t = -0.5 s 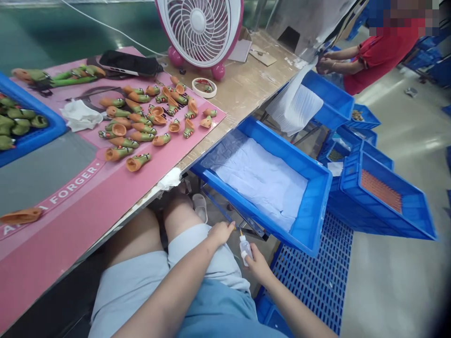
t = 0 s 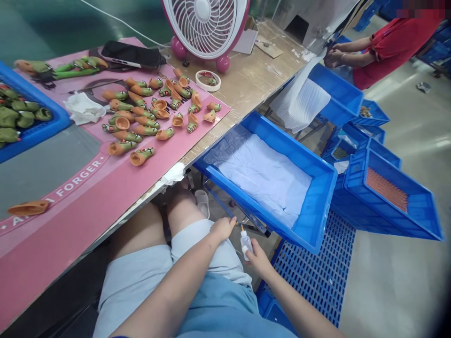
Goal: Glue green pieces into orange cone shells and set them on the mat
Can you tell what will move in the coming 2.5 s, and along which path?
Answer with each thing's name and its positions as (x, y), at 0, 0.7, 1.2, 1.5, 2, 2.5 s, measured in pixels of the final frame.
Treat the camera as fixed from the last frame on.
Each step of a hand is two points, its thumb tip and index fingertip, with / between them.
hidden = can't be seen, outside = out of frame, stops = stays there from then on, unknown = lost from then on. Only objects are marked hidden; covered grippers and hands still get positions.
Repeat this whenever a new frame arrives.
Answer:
clear plastic glue bottle: (246, 244) (245, 244) (245, 245) (245, 245) (244, 244) (265, 252)
right hand: (244, 246)/(243, 246) (243, 246)/(242, 247) (243, 247)/(242, 247) (243, 248)/(242, 247) (242, 247)/(241, 247) (262, 252)/(259, 252)

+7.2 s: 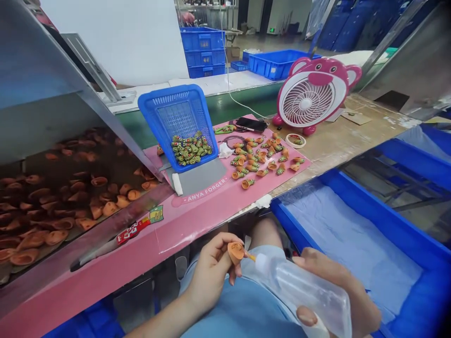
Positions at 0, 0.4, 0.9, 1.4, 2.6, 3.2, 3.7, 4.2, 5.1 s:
clear plastic glue bottle: (304, 290) (290, 282) (296, 285) stops
right hand: (306, 318)/(302, 263) (288, 297)/(291, 260) (296, 296)/(296, 265) (294, 299)/(298, 264) (294, 296)/(295, 260) (294, 298)/(295, 264) (291, 292)/(295, 261) (293, 287)/(297, 261) (288, 291)/(294, 262)

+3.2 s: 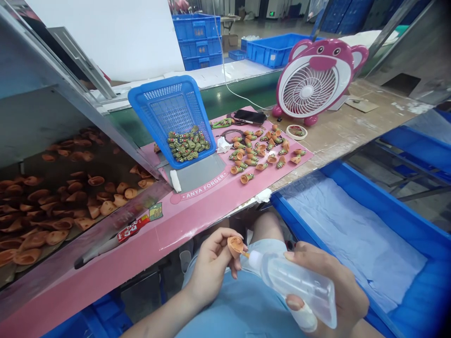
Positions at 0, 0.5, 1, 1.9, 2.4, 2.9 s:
right hand: (290, 297)/(292, 263) (287, 291)/(292, 259) (290, 286)/(293, 260) (285, 290)/(291, 260) (284, 296)/(288, 265) (289, 293)/(293, 267)

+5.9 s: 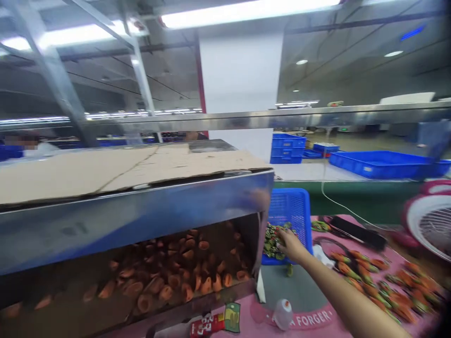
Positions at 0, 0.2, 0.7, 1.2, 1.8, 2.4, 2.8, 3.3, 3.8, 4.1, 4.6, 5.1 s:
green patterned piece: hidden (281, 239) outside outside outside outside outside outside outside outside outside outside
right hand: (274, 240)/(274, 236) (285, 240)/(281, 236) outside outside outside outside outside outside outside outside outside unknown

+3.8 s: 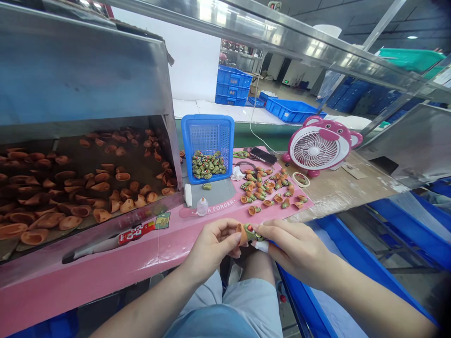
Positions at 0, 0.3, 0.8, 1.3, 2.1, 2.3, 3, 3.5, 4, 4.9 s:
clear plastic glue bottle: (202, 207) (202, 207) (202, 207) (202, 207) (202, 207) (202, 207) (202, 207) (202, 207) (202, 212) (241, 219)
orange cone shell: (242, 235) (243, 237) (242, 238) (240, 239) (239, 243) (240, 244) (235, 242) (239, 188) stops
green patterned piece: (252, 233) (252, 236) (254, 237) (253, 245) (250, 250) (250, 251) (244, 246) (234, 190) stops
left hand: (244, 235)/(245, 231) (247, 239)/(248, 233) (236, 246)/(242, 239) (241, 245)/(236, 223) (242, 249)/(238, 226) (244, 251)/(239, 229) (235, 246)/(231, 230) (171, 275)/(171, 262) (106, 187)/(109, 180) (149, 250)/(146, 236)
right hand: (266, 242)/(257, 235) (268, 243)/(255, 237) (256, 241)/(258, 238) (262, 254)/(256, 243) (257, 259)/(257, 256) (255, 260)/(255, 257) (248, 250)/(249, 249) (241, 206)/(237, 206) (201, 219)/(206, 203) (242, 229)/(243, 216)

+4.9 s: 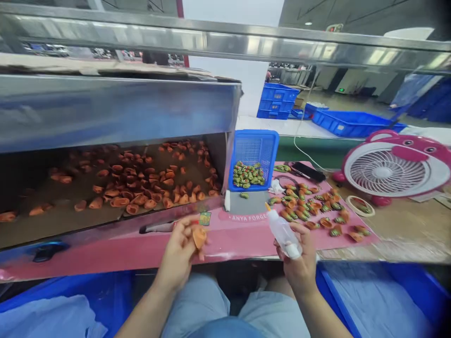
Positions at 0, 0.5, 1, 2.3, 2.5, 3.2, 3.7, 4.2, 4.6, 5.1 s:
clear plastic glue bottle: (283, 233) (294, 262) (314, 316) (308, 310) (307, 309) (307, 303) (303, 301) (303, 305) stops
orange cone shell: (199, 237) (253, 274) (249, 277) (245, 271) (244, 269) (246, 271) (247, 275) stops
left hand: (205, 237)/(202, 226) (258, 268)/(252, 263) (256, 270)/(252, 269) (250, 266)/(246, 265) (249, 263)/(246, 263) (251, 265)/(248, 265) stops

